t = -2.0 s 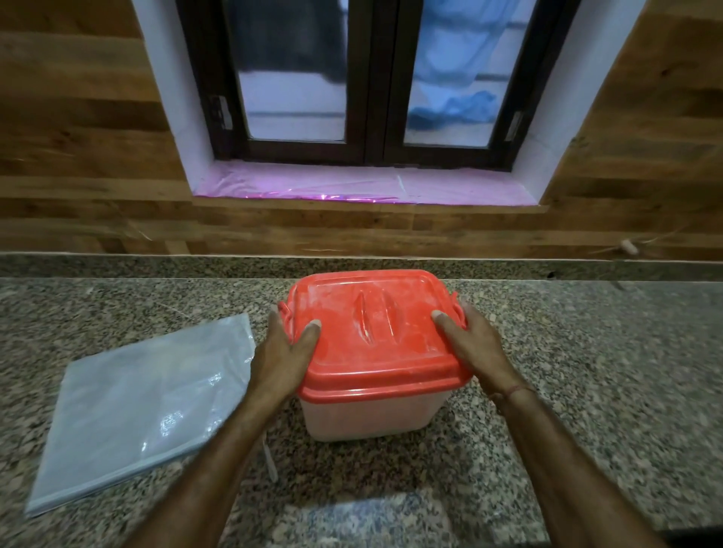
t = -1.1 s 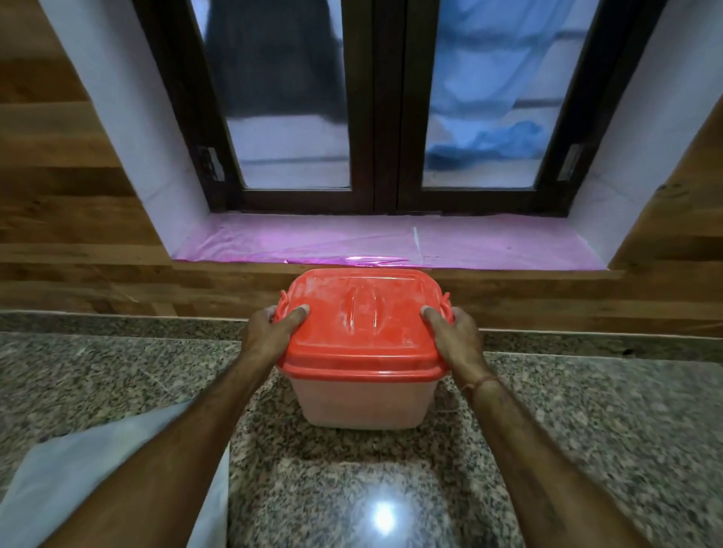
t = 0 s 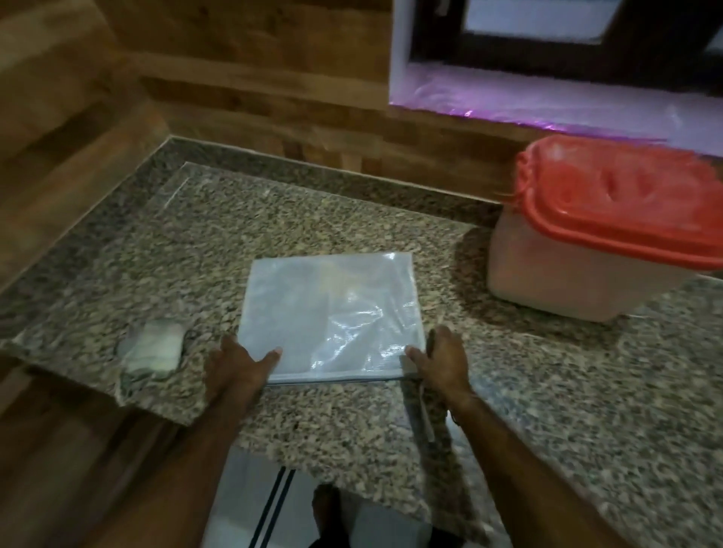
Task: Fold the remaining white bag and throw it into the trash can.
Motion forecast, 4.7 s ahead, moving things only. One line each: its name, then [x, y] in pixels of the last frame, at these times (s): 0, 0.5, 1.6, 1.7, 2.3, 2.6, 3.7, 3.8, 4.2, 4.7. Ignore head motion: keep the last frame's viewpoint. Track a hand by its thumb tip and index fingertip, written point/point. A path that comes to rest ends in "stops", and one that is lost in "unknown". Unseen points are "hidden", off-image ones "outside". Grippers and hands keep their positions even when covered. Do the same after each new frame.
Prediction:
white plastic bag: [332, 316] [374, 337] [364, 243] [353, 269] [351, 348] [364, 357] [335, 344] [339, 345] [345, 347] [343, 350]
left hand: [281, 348]/[221, 338] [309, 375]/[290, 386] [288, 234]/[281, 255] [283, 271]/[276, 295] [322, 354]/[303, 318] [334, 355]/[310, 330] [310, 346]/[297, 350] [313, 348]/[291, 316] [329, 351]/[330, 314] [327, 370]/[296, 335]
right hand: [407, 349]/[430, 342] [411, 372]/[417, 365] [442, 256]/[431, 276] [429, 288]/[419, 307] [423, 364]/[429, 372] [387, 370]/[391, 365] [376, 360]/[383, 379] [375, 364]/[394, 349] [352, 358]/[369, 324] [355, 367]/[403, 335]

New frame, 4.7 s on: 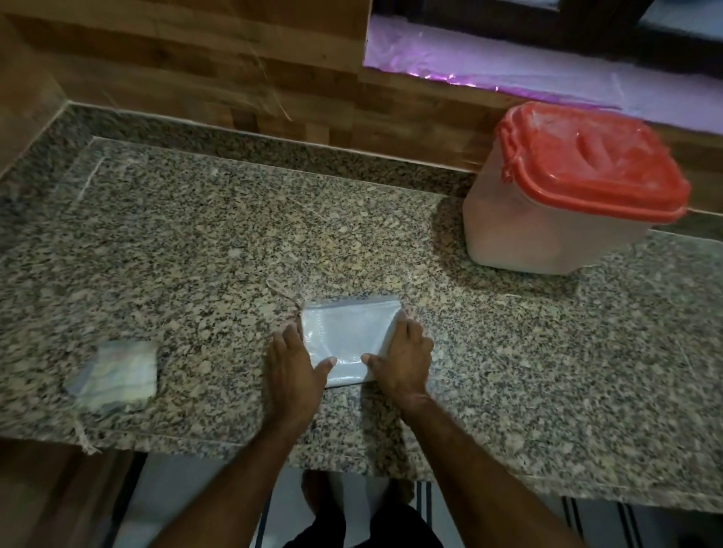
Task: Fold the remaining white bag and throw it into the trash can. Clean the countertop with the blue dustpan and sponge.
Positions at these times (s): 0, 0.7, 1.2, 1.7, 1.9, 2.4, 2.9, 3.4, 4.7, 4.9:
white plastic bag: [349, 339] outside outside outside outside outside outside outside hidden hidden
whitish sponge cloth: [116, 375] [116, 375] [116, 375] [116, 375] [116, 375] [116, 375] [116, 375] [116, 375] [293, 378] [293, 372]
left hand: [333, 363]/[291, 332] outside outside outside outside outside outside outside [289, 396]/[282, 370] [297, 388]/[279, 362]
right hand: [362, 354]/[403, 313] [255, 520]/[254, 509] outside outside outside outside outside outside outside outside

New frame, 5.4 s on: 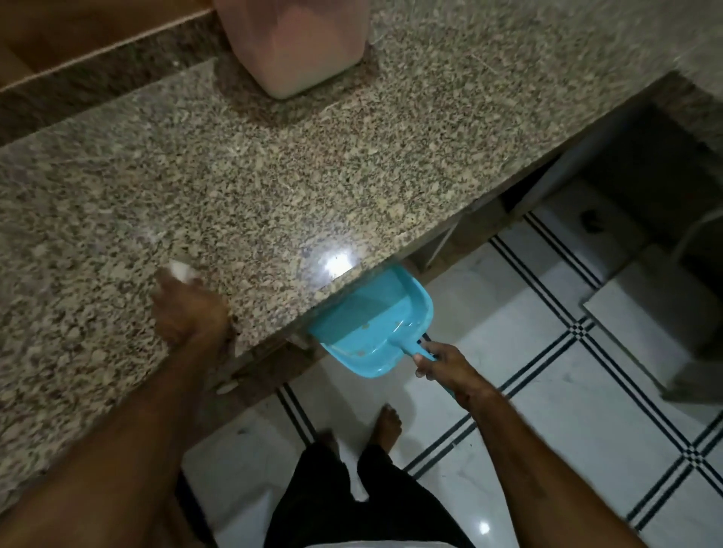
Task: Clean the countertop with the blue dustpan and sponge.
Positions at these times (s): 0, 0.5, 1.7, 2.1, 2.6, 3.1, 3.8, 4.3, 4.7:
blue dustpan: [375, 323] [385, 299] [373, 301] [382, 292] [393, 279] [413, 263] [464, 243] [504, 222] [532, 199]
whitish sponge cloth: [183, 273] [246, 189] [196, 155] [302, 150] [338, 155] [381, 158] [355, 84] [469, 85] [518, 93]
left hand: [191, 280]/[166, 278] [252, 204]/[237, 192] [212, 179]/[188, 163] [309, 163]/[311, 146] [339, 169]/[343, 151] [381, 176]/[387, 156] [343, 99]/[333, 92] [458, 93]/[449, 89] [495, 107]/[499, 95]
right hand: [412, 354]/[410, 355] [418, 329]/[415, 330] [405, 324]/[403, 329] [409, 318]/[405, 320] [418, 307]/[413, 307] [432, 294]/[427, 302] [482, 273]/[474, 276] [527, 253]/[519, 256] [550, 232]/[543, 234]

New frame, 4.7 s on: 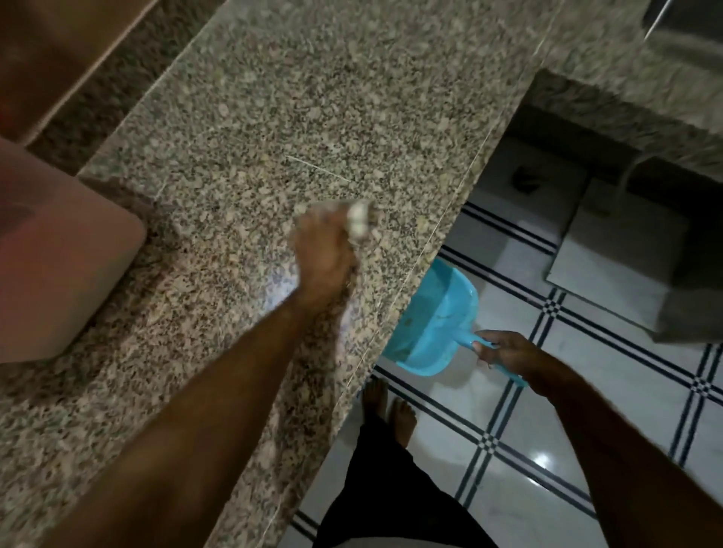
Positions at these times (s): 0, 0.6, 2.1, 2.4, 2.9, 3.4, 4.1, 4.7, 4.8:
blue dustpan: [434, 320] [437, 324] [345, 498] [338, 505] [338, 515] [331, 528] [341, 538] [335, 542] [335, 542]
whitish sponge cloth: [355, 220] [391, 266] [240, 482] [126, 533] outside outside [285, 510] outside outside
left hand: [339, 233]/[338, 210] [384, 270]/[401, 260] [224, 498]/[248, 450] [105, 542]/[123, 509] outside outside [278, 531]/[266, 496] outside outside
right hand: [471, 342]/[465, 341] [477, 358]/[471, 357] outside/[381, 543] [384, 543]/[382, 541] [400, 533]/[393, 528] [390, 536]/[384, 535] outside/[380, 545] outside outside

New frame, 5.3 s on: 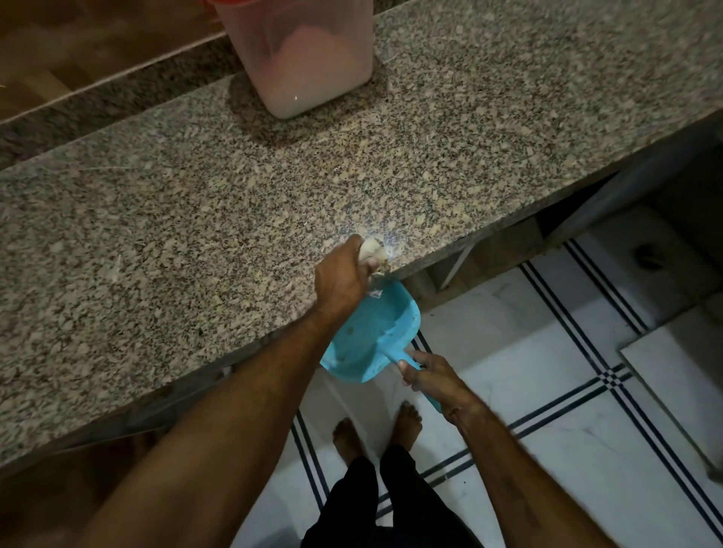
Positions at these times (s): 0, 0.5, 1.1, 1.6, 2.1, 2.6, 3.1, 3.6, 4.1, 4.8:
blue dustpan: [373, 333] [363, 335] [369, 333] [369, 337] [362, 350] [286, 418] outside outside outside outside
whitish sponge cloth: [371, 254] [377, 273] [335, 272] [373, 273] [334, 328] [250, 440] outside outside outside outside
left hand: [377, 251]/[366, 249] [362, 280]/[360, 272] [324, 282]/[322, 274] [372, 286]/[360, 271] [336, 340]/[329, 329] [249, 439]/[242, 441] outside outside outside outside
right hand: [400, 360]/[394, 360] [397, 360]/[393, 364] [405, 365]/[400, 366] [400, 366]/[395, 366] [384, 376]/[379, 376] [318, 450]/[322, 451] outside outside outside outside

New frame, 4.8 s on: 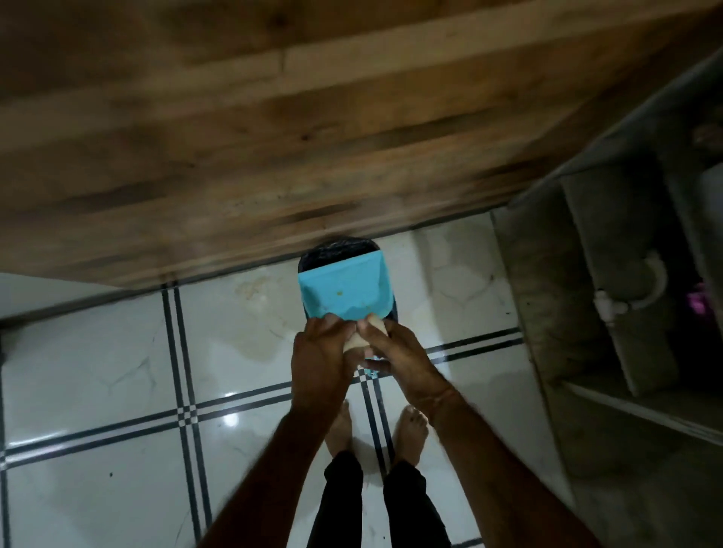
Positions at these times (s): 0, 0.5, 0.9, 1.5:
whitish sponge cloth: [364, 336] outside outside outside
left hand: [366, 345]/[358, 325] outside outside outside
right hand: [361, 321]/[355, 324] outside unknown

